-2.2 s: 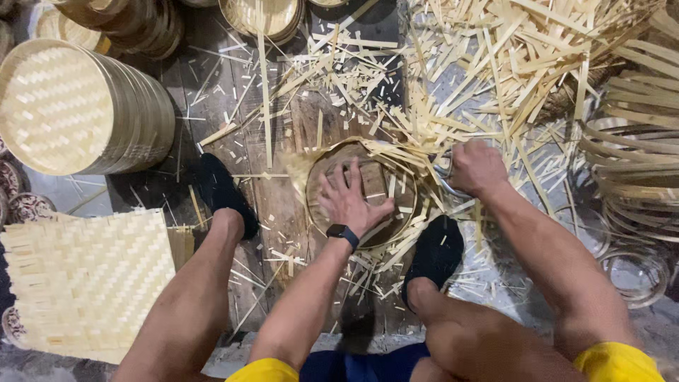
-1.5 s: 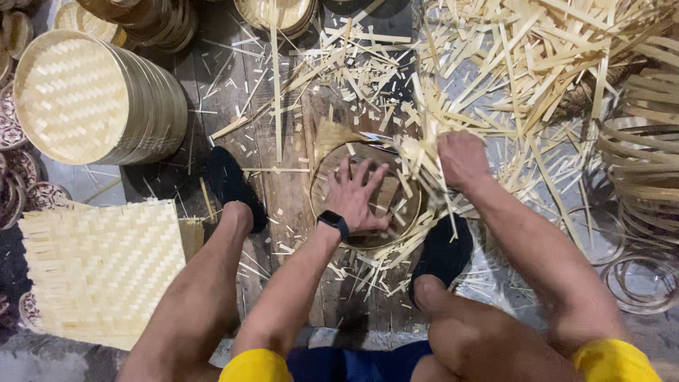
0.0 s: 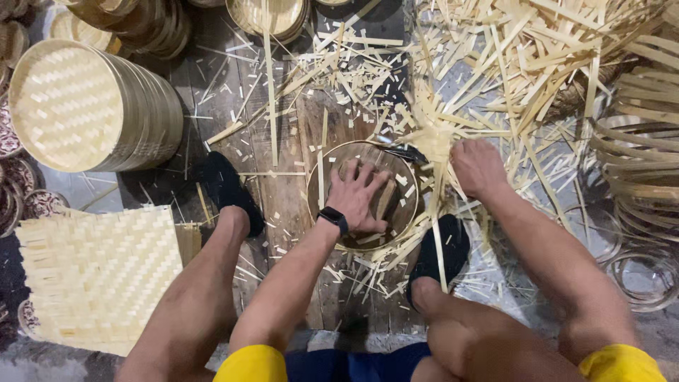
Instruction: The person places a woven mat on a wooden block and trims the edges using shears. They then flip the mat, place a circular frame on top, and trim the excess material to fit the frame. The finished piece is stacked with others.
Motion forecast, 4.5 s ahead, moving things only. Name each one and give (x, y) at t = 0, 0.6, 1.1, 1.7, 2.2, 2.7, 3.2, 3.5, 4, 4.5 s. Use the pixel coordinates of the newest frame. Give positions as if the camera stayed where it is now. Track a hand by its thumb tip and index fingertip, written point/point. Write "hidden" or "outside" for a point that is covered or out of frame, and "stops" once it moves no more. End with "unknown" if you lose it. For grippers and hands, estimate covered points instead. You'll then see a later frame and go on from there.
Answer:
metal shears: (422, 159) (555, 88) (494, 181) (490, 139) stops
round woven bamboo tray: (364, 195) (364, 197) (362, 196) (361, 199) (373, 195) (371, 198) (368, 202) (370, 202) (370, 187) (374, 171)
round wooden mold block: (364, 195) (365, 198) (370, 197) (370, 197) (370, 197) (375, 199) (369, 202) (370, 202) (369, 185) (374, 168)
woven bamboo offcut: (433, 138) (433, 138) (433, 138) (416, 121) (388, 70) (363, 22) stops
left hand: (383, 230)/(386, 173) (383, 204)/(377, 159) (331, 145)/(327, 143) (393, 118)/(386, 111) (381, 138)/(372, 139) (394, 146)/(388, 142) (323, 180)/(318, 179) (323, 179)/(317, 179) (322, 206)/(322, 206) (352, 214)/(354, 209)
right hand: (455, 158)/(458, 152) (536, 99)/(544, 112) (491, 187)/(498, 190) (484, 165)/(508, 157) (421, 184)/(425, 181) (421, 188)/(428, 192) (421, 196)/(423, 198) stops

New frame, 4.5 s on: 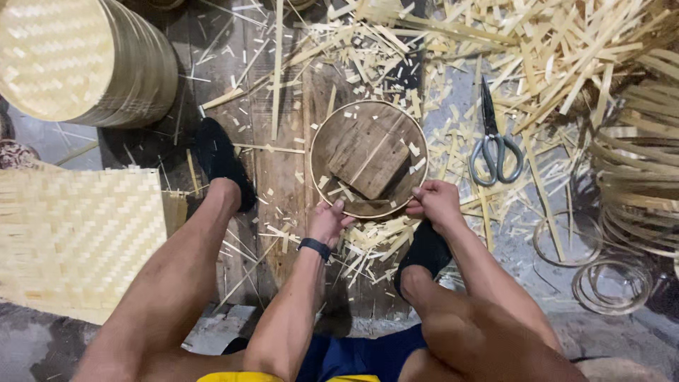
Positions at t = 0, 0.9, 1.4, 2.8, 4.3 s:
round woven bamboo tray: (369, 159) (373, 107) (292, 124) (315, 86) (27, 53)
round wooden mold block: (369, 157) (394, 133) (424, 168) (389, 165) (389, 165)
left hand: (341, 201)/(343, 196) (346, 143)/(336, 117) (214, 103)/(227, 105) (284, 154)/(292, 142) (110, 117)/(109, 103)
right hand: (414, 189)/(414, 194) (371, 167)/(424, 125) (462, 195)/(427, 167) (424, 212)/(429, 208) (429, 207)/(436, 203)

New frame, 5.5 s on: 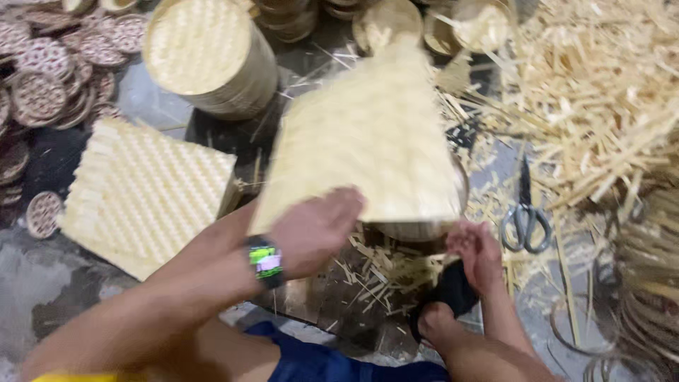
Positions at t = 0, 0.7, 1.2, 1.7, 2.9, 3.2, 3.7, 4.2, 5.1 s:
woven bamboo mat: (361, 149) (405, 190) (408, 191) (415, 181) (416, 186) (421, 191) stops
circular bamboo hoop: hidden hidden hidden hidden outside outside (477, 217) (464, 214) (422, 185)
left hand: (339, 222)/(351, 201) (351, 181)/(345, 183) (355, 181)/(349, 179) (388, 236)/(408, 213) (391, 254)/(412, 219) (438, 194)/(432, 175) (436, 158)/(441, 192) (409, 152)/(398, 185) (370, 110)/(362, 132)
right hand: (482, 225)/(457, 227) (452, 215)/(454, 215) (454, 216)/(458, 214) (458, 213)/(463, 210) outside outside (498, 192)/(543, 160) (484, 152)/(512, 175) (525, 159)/(514, 191)

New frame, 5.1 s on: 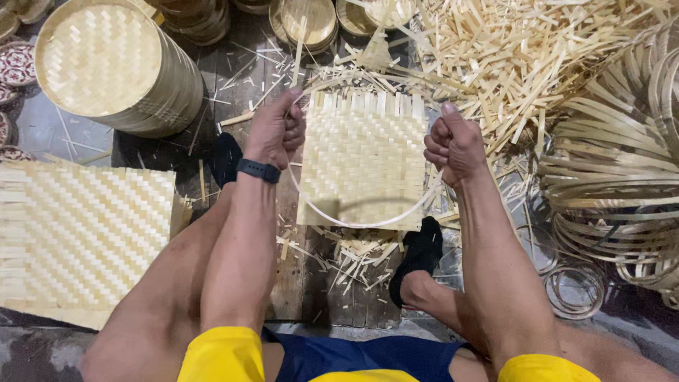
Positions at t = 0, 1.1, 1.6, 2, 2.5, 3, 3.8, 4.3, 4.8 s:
woven bamboo mat: (363, 159) (363, 159) (363, 159) (363, 159) (363, 159) (377, 148) (374, 161) (367, 164) (360, 168)
circular bamboo hoop: (366, 151) (358, 161) (359, 159) (366, 167) (363, 177) (378, 163) (372, 172) (364, 169) (358, 173)
left hand: (297, 88)/(295, 113) (307, 162)/(302, 155) (309, 158)/(304, 152) (315, 163)/(309, 158) (313, 168)/(308, 166) (373, 120)/(371, 109) (378, 114)/(376, 113) (371, 114)/(364, 124) (366, 117)/(358, 124)
right hand: (450, 103)/(448, 135) (408, 161)/(413, 155) (409, 158)/(414, 155) (417, 166)/(421, 163) (415, 172)/(420, 169) (341, 216)/(348, 180) (375, 154)/(376, 141) (396, 110)/(396, 112) (401, 114)/(402, 133)

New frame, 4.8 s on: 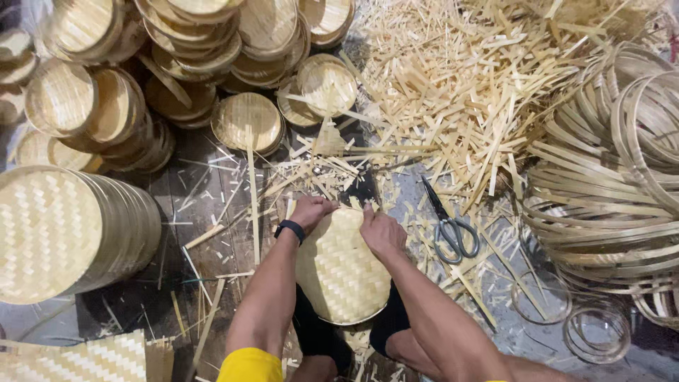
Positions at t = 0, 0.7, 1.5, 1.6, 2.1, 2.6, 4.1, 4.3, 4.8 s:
metal shears: (447, 221) (447, 221) (447, 221) (447, 221) (447, 221) (447, 221) (414, 237) (410, 233) (399, 226)
woven bamboo mat: (343, 265) (348, 271) (349, 256) (349, 256) (339, 259) (344, 248) (343, 245) (344, 245) (350, 250)
circular bamboo hoop: (343, 266) (348, 272) (349, 258) (349, 258) (340, 259) (345, 252) (343, 248) (344, 248) (351, 251)
left hand: (337, 204)/(331, 212) (303, 220)/(305, 231) (284, 255)/(283, 267) (282, 262)/(281, 271) (273, 261)/(285, 261) (295, 238)/(284, 233) (373, 262)/(337, 220) (376, 264)/(341, 218) (371, 276)/(354, 222)
right hand: (368, 206)/(375, 219) (312, 213)/(328, 216) (481, 277)/(493, 263) (449, 280)/(457, 269) (392, 248)/(398, 252) (405, 235)/(396, 234) (416, 249)/(428, 240) (408, 243)/(428, 234) (407, 236)/(425, 229)

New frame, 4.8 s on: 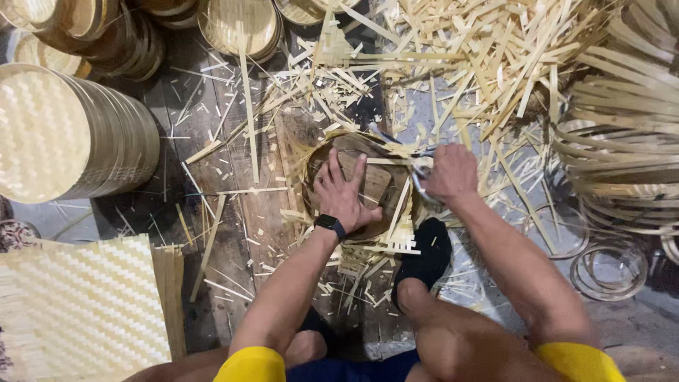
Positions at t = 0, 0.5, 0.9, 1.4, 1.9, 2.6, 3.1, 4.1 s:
round wooden mold block: (358, 188) (356, 190) (357, 191) (355, 197) (352, 193) (351, 194) stops
woven bamboo mat: (355, 187) (356, 190) (357, 191) (355, 197) (352, 193) (351, 194) stops
circular bamboo hoop: (356, 188) (356, 190) (357, 191) (355, 197) (352, 193) (351, 194) stops
left hand: (378, 215)/(363, 155) (369, 223)/(366, 164) (389, 206)/(348, 156) (378, 228)/(365, 166) (386, 193)/(331, 158) (382, 215)/(359, 165) (371, 236)/(373, 183) (380, 212)/(346, 163)
right hand: (424, 174)/(447, 167) (423, 176)/(446, 169) (434, 172)/(448, 180) (439, 166)/(450, 164) (432, 169)/(447, 163) (427, 163)/(438, 160) (431, 169)/(442, 164) (424, 162)/(438, 159)

